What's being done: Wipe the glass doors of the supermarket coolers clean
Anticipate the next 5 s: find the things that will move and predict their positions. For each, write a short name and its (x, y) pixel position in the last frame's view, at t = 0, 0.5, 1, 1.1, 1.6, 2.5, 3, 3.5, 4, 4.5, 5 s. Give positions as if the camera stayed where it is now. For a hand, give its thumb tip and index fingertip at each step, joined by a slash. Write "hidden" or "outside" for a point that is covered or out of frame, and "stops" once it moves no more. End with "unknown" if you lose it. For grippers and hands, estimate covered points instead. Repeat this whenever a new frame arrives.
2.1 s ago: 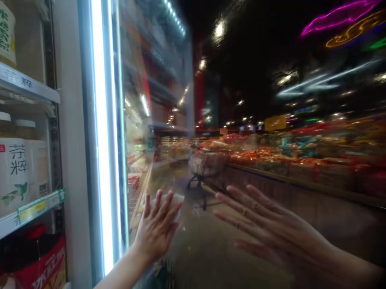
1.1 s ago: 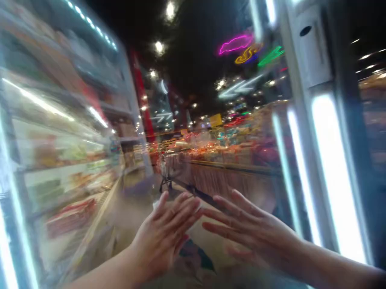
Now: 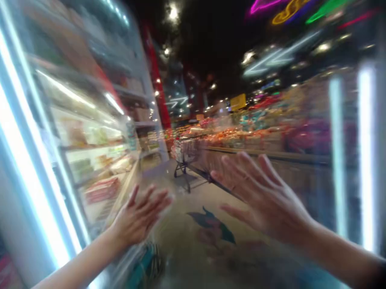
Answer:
white wipe: (160, 201) (67, 158) (94, 155) (80, 139) (169, 204) (224, 248) outside outside (129, 256) (128, 263) outside
left hand: (154, 208)/(166, 194) (82, 172)/(70, 152) (106, 164)/(86, 138) (114, 160)/(88, 134) (179, 216)/(173, 186) (223, 266)/(255, 263) outside outside (136, 274)/(140, 262) (138, 271)/(125, 259) outside/(177, 284)
right hand: (218, 208)/(210, 182) (150, 196)/(134, 174) (175, 178)/(156, 163) (188, 174)/(168, 158) (219, 205)/(204, 186) (277, 273)/(279, 254) outside/(257, 281) outside (206, 280)/(191, 267) (183, 272)/(174, 258) (197, 284)/(188, 268)

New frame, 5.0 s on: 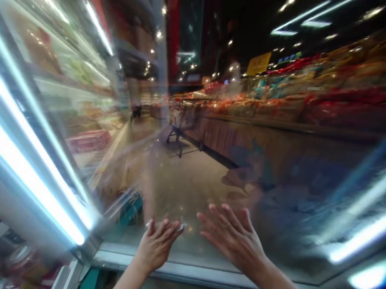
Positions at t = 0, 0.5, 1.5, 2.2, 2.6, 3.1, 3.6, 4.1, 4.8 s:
white wipe: (167, 228) (195, 195) (203, 156) (148, 198) (99, 138) (83, 138) (86, 135) (181, 128) (276, 197)
left hand: (171, 227)/(183, 220) (198, 205)/(212, 190) (199, 184)/(224, 165) (151, 203)/(159, 191) (113, 163)/(98, 136) (103, 162)/(80, 137) (109, 163)/(85, 136) (185, 164)/(200, 132) (259, 208)/(308, 201)
right hand: (203, 220)/(201, 207) (227, 209)/(249, 194) (244, 203)/(277, 186) (210, 179)/(232, 154) (177, 167)/(177, 135) (147, 169)/(133, 139) (149, 173)/(134, 149) (245, 166)/(280, 130) (301, 189)/(384, 169)

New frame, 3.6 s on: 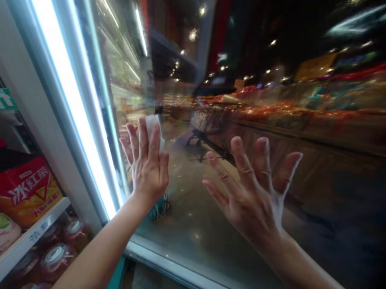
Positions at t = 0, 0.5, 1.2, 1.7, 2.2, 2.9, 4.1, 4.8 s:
white wipe: (152, 132) (262, 139) (385, 248) (371, 254) (379, 272) (344, 190) (171, 196) (126, 168)
left hand: (163, 162)/(156, 134) (252, 178)/(304, 148) (351, 255)/outside (330, 256)/outside (332, 264)/outside (302, 214)/outside (174, 200)/(184, 187) (139, 188)/(131, 173)
right hand: (204, 180)/(207, 154) (345, 197)/outside outside outside unknown

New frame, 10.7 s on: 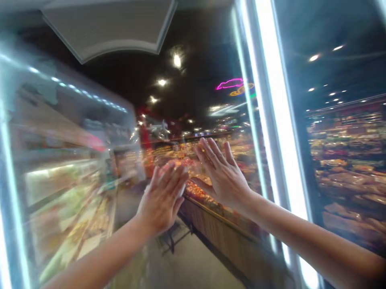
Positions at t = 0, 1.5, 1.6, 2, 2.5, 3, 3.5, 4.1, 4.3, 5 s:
white wipe: (172, 179) (82, 154) (79, 155) (56, 138) (101, 118) (116, 102) (78, 113) (105, 96) (113, 103) (184, 93)
left hand: (174, 182)/(178, 157) (81, 151)/(82, 130) (79, 155)/(82, 134) (61, 145)/(62, 122) (130, 136)/(117, 105) (80, 126)/(86, 107) (55, 116)/(56, 96) (65, 119)/(57, 95) (64, 120)/(55, 96) (130, 117)/(121, 96)
right hand: (191, 173)/(200, 140) (118, 163)/(107, 132) (113, 165)/(102, 134) (106, 148)/(94, 115) (93, 146)/(83, 99) (108, 152)/(92, 122) (65, 139)/(56, 103) (101, 139)/(96, 101) (114, 136)/(108, 103) (184, 120)/(177, 84)

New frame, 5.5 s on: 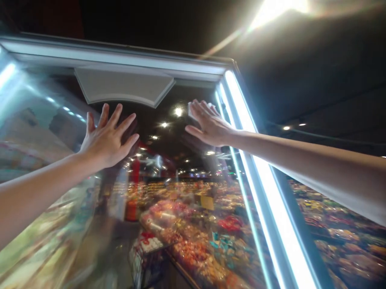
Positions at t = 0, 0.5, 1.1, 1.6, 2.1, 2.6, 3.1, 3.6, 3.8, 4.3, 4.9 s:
white wipe: (200, 111) (165, 107) (60, 127) (64, 116) (93, 179) (168, 165) (192, 218) (232, 214) (218, 268) (134, 270) (79, 273)
left hand: (137, 133)/(133, 115) (103, 127)/(102, 111) (36, 133)/(47, 117) (18, 144)/(30, 126) (42, 182)/(51, 156) (93, 203)/(98, 171) (145, 244)/(143, 207) (145, 264)/(143, 224) outside/(143, 254) outside/(66, 261) outside
right hand: (185, 128)/(187, 103) (150, 129)/(153, 103) (35, 147)/(51, 115) (33, 157)/(56, 121) (77, 214)/(83, 164) (144, 226)/(150, 170) (173, 257)/(183, 192) (197, 249)/(225, 208) (175, 284)/(205, 235) outside/(122, 254) outside/(43, 283)

